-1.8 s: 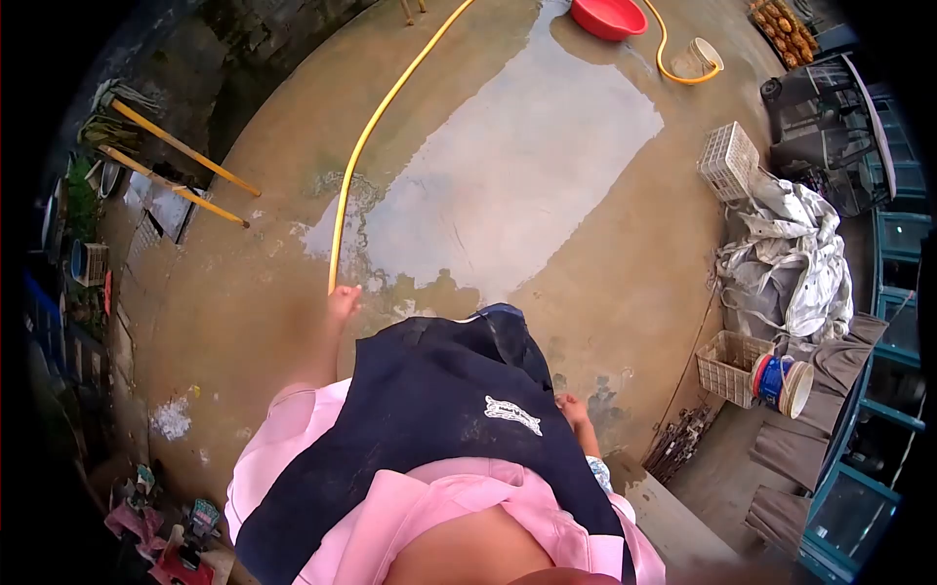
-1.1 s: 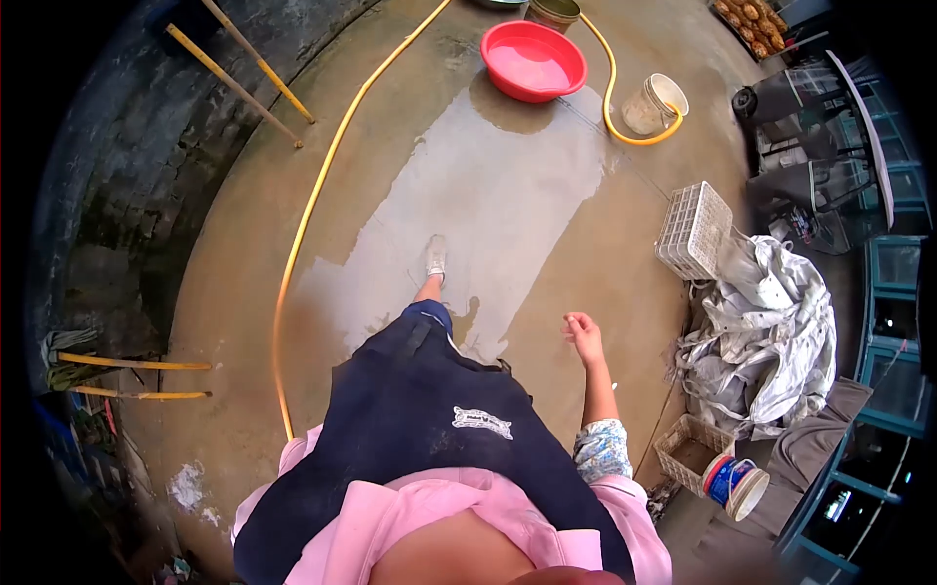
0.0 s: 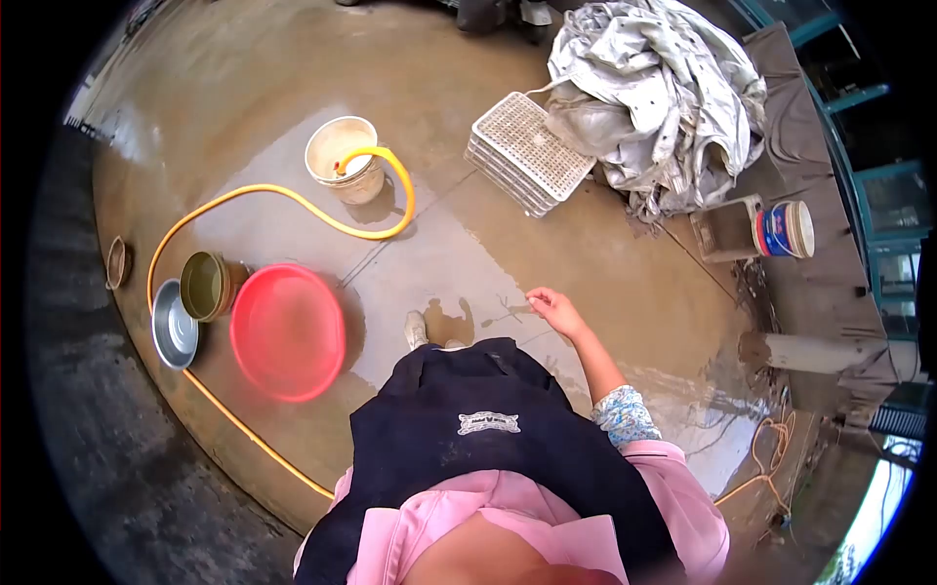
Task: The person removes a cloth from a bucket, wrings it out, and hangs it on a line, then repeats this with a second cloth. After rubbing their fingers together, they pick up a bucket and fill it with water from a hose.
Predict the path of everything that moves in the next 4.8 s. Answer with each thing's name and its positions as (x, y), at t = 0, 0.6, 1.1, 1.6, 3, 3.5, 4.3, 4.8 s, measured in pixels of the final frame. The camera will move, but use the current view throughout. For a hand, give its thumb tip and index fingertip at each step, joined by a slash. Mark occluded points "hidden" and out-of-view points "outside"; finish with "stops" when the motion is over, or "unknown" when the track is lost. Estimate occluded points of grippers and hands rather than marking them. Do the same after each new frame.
large grey-brown cloth: hidden hidden hidden hidden (793, 221) (850, 250) (810, 360) (799, 391)
small tan-brown rag: hidden hidden hidden hidden (804, 227) (804, 227) (813, 245) (852, 288)
left hand: (381, 434)/(382, 434) (359, 191)/(356, 188) (491, 171)/(488, 174) (607, 151)/(603, 154) (754, 187)/(752, 188) (813, 221)/(812, 223) (821, 241)/(820, 239) (869, 291)/(867, 292)
right hand: (534, 305)/(530, 304) (580, 321)/(578, 324) (666, 225)/(663, 227) (744, 221)/(740, 222) (796, 225)/(799, 227) (881, 284)/(881, 285) (857, 386)/(853, 397) (815, 422)/(813, 425)

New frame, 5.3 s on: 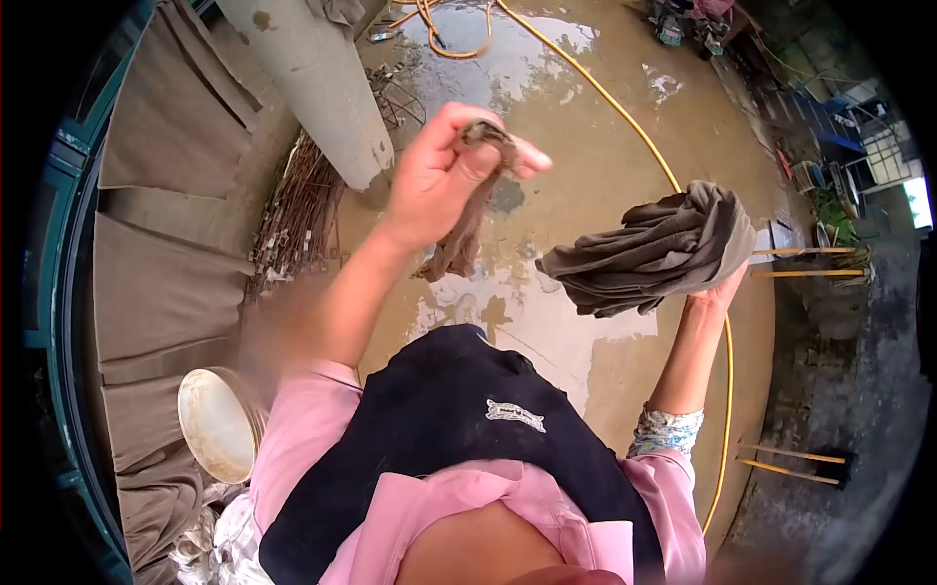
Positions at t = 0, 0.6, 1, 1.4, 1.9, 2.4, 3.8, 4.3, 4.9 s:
large grey-brown cloth: (659, 252) (689, 66) (686, 13) (633, 20) outside outside outside outside outside
small tan-brown rag: (468, 212) (636, 95) hidden hidden hidden hidden hidden hidden outside
left hand: (489, 155)/(503, 135) (717, 68)/(709, 23) outside (625, 26)/(632, 31) outside outside outside outside outside
right hand: (745, 223)/(723, 193) (724, 55)/(733, 50) (655, 56)/(657, 48) (643, 5)/outside outside outside outside outside outside

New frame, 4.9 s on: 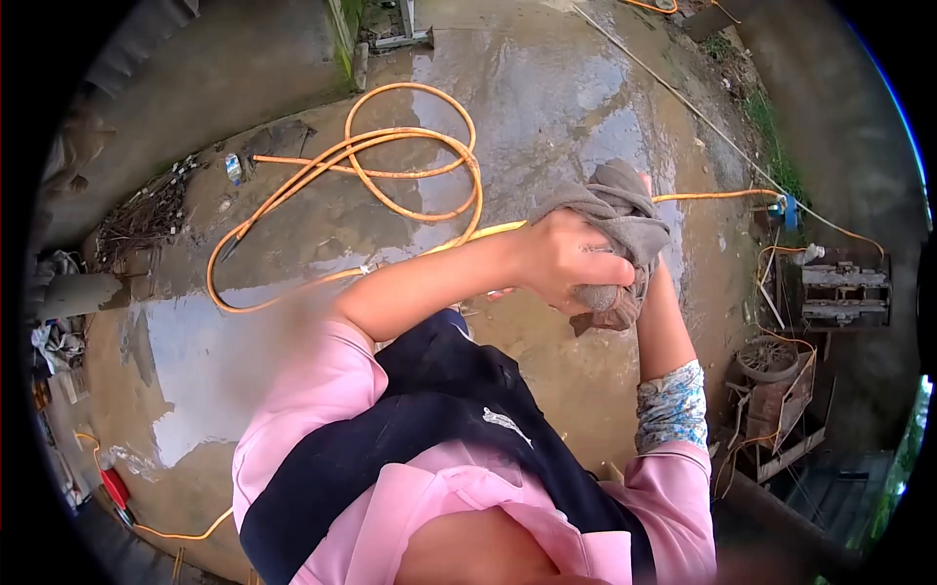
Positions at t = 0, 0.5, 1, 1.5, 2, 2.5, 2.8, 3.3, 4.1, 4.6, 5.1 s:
large grey-brown cloth: (618, 219) (548, 26) outside outside outside outside outside (584, 47) (501, 133) (460, 163) (465, 138)
small tan-brown rag: (612, 312) (496, 65) (496, 5) (558, 93) (523, 56) (449, 45) (463, 93) (468, 123) (475, 161) (407, 193) (404, 189)
left hand: (604, 292)/(626, 282) (479, 50)/(482, 44) outside (518, 40)/(524, 27) (504, 22)/(481, 7) (487, 27)/outside (459, 31)/outside (445, 57)/(423, 42) (451, 96)/(464, 98) (369, 167)/(396, 153) (431, 169)/(436, 141)
right hand: (598, 185)/(586, 186) outside outside outside outside outside outside outside (475, 104)/(463, 95) (472, 145)/(448, 139) (449, 106)/(437, 110)

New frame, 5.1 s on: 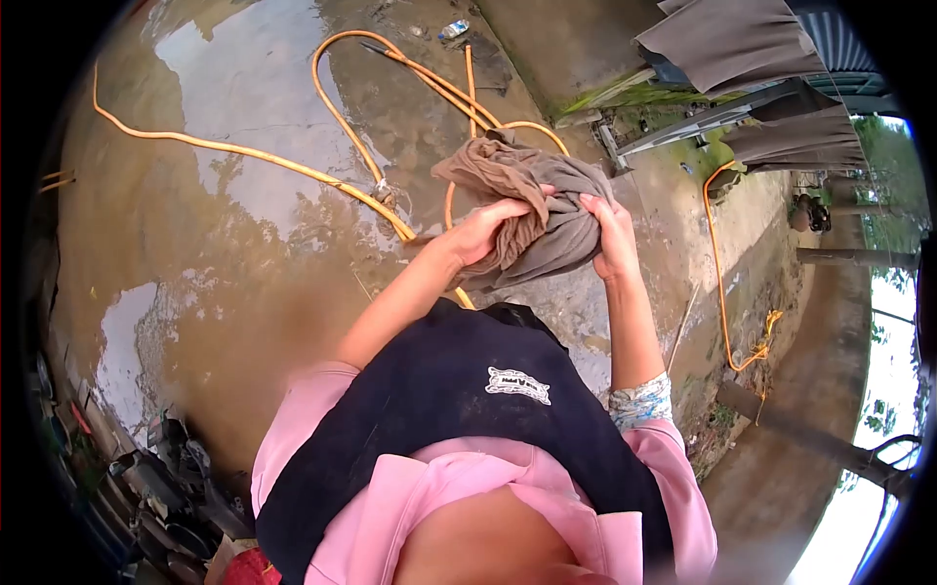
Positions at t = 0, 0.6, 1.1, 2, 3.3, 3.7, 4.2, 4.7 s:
large grey-brown cloth: (561, 222) (618, 239) (745, 382) (751, 379) (807, 373) (810, 368) (870, 264) (849, 247)
small tan-brown rag: (495, 183) (465, 167) (539, 155) (751, 308) (802, 334) (832, 318) (873, 191) (869, 160)
left hand: (523, 201)/(549, 197) (497, 173)/(505, 176) (553, 182)/(553, 172) (746, 332)/(750, 322) (796, 353)/(804, 343) (835, 326)/(838, 328) (873, 209)/(872, 205) (871, 186)/(865, 177)
right hand: (586, 197)/(576, 190) (724, 251)/(707, 237) (779, 364)/(793, 356) (789, 377)/(790, 373) (820, 354)/(817, 355) (828, 358)/(827, 359) (884, 278)/(887, 289) (861, 305)/(862, 295)

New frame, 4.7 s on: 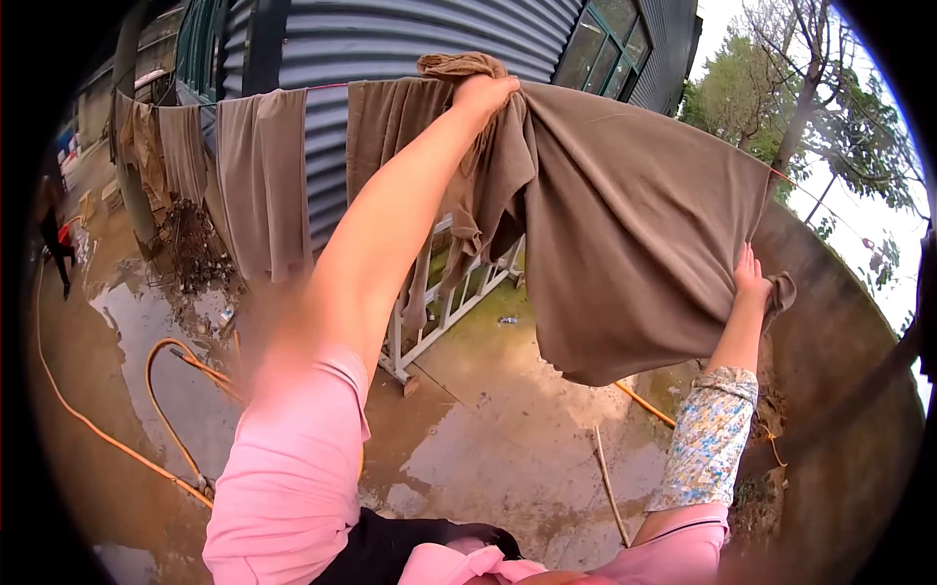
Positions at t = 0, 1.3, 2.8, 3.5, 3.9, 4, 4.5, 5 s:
large grey-brown cloth: (637, 227) (524, 378) stops
small tan-brown rag: (461, 67) (339, 376) (423, 395) (430, 408) (431, 413) (430, 416) (425, 459) (424, 471)
left hand: (518, 89)/(510, 96) (388, 406)/(392, 394) (473, 424)/(486, 412) (475, 432)/(483, 430) (477, 438)/(486, 434) (478, 440)/(488, 435) (469, 455)/(478, 442) (474, 469)/(494, 462)
right hand: (762, 264)/(752, 249) (398, 396)/(392, 379) (490, 408)/(486, 399) (500, 426)/(496, 420) (499, 430)/(493, 425) (500, 434)/(494, 427) (503, 457)/(508, 450) (499, 471)/(505, 467)

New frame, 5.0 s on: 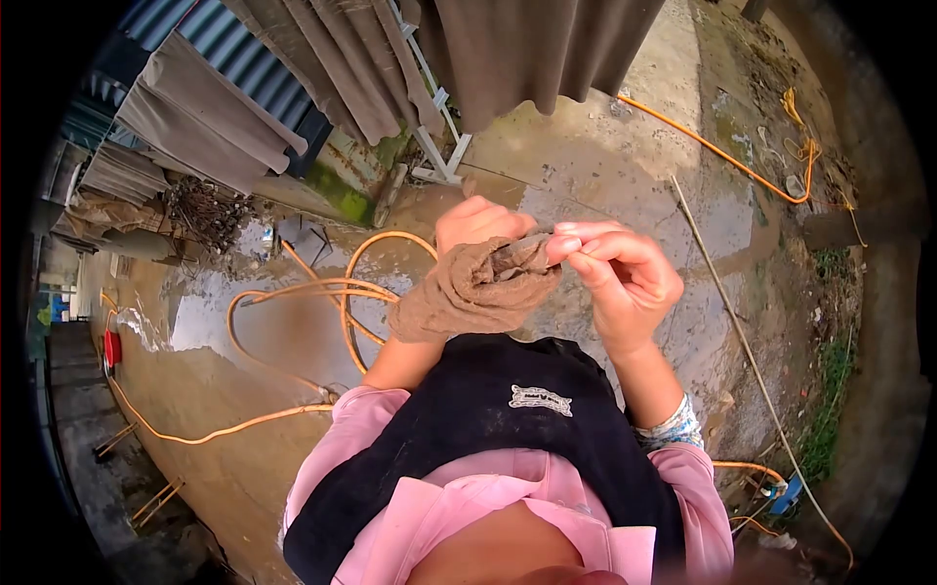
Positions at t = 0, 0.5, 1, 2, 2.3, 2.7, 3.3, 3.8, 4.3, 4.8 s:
small tan-brown rag: (477, 285) (482, 298) (491, 299) (462, 222) (475, 222) (481, 221) (478, 225) (472, 232) (463, 251) (481, 339)
left hand: (546, 258)/(567, 241) (549, 270)/(564, 250) (557, 273)/(560, 259) (526, 244)/(535, 237) (530, 246)/(542, 237) (528, 246)/(539, 239) (521, 244)/(539, 241) (534, 250)/(548, 235) (555, 260)/(556, 243) (552, 282)/(573, 271)
right hand: (577, 254)/(584, 246) (579, 265)/(583, 260) (584, 266)/(592, 261) (554, 247)/(557, 232) (565, 245)/(566, 233) (564, 243)/(565, 231) (559, 238)/(561, 229) (566, 237)/(569, 228) (570, 252)/(579, 237) (569, 295)/(595, 287)

